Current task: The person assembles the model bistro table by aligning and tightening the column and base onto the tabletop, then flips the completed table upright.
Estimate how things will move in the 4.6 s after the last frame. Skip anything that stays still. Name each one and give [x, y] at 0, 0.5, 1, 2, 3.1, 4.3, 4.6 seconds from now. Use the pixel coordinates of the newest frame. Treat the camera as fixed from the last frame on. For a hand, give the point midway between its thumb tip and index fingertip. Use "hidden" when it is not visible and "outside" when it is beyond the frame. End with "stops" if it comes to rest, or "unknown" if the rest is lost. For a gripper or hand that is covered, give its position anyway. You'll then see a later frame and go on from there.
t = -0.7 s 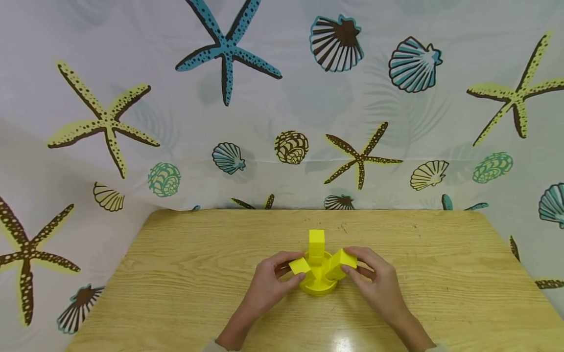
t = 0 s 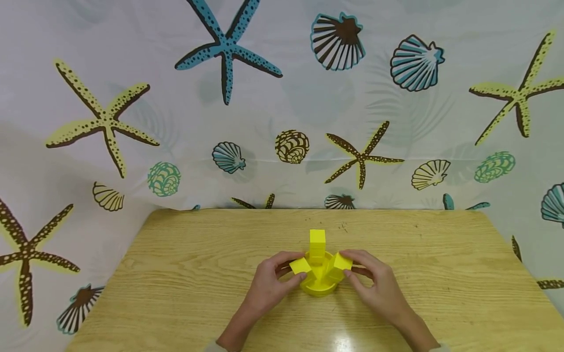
right hand: [321, 254] [318, 257] [321, 256] [310, 258] [310, 255] [314, 248] [318, 249]

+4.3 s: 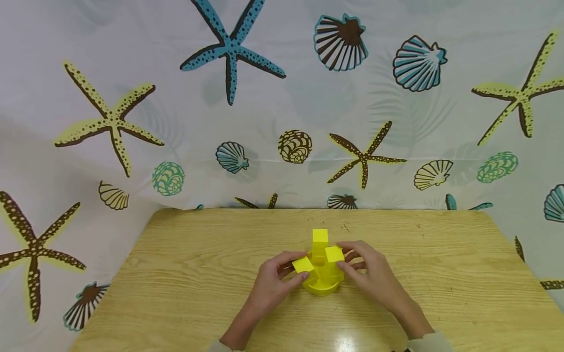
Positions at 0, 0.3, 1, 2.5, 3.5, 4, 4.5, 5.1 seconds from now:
yellow square leg with threaded end: [333, 262] [335, 263] [338, 264] [338, 268] [339, 270] [339, 270] [340, 265] [340, 245]
right hand: [316, 247] [320, 248] [319, 250] [323, 259] [317, 258] [316, 263] [316, 263] [323, 255]

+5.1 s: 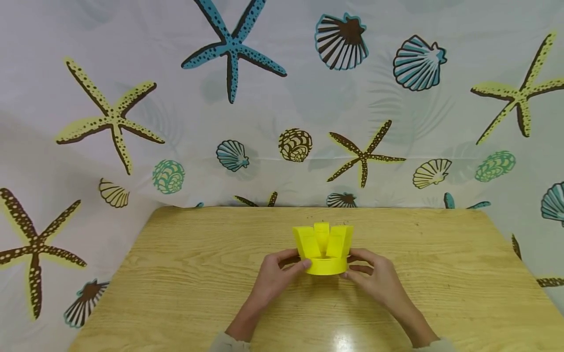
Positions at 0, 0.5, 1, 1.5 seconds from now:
yellow square leg with threaded end: [339, 242] [342, 231] [341, 232] hidden

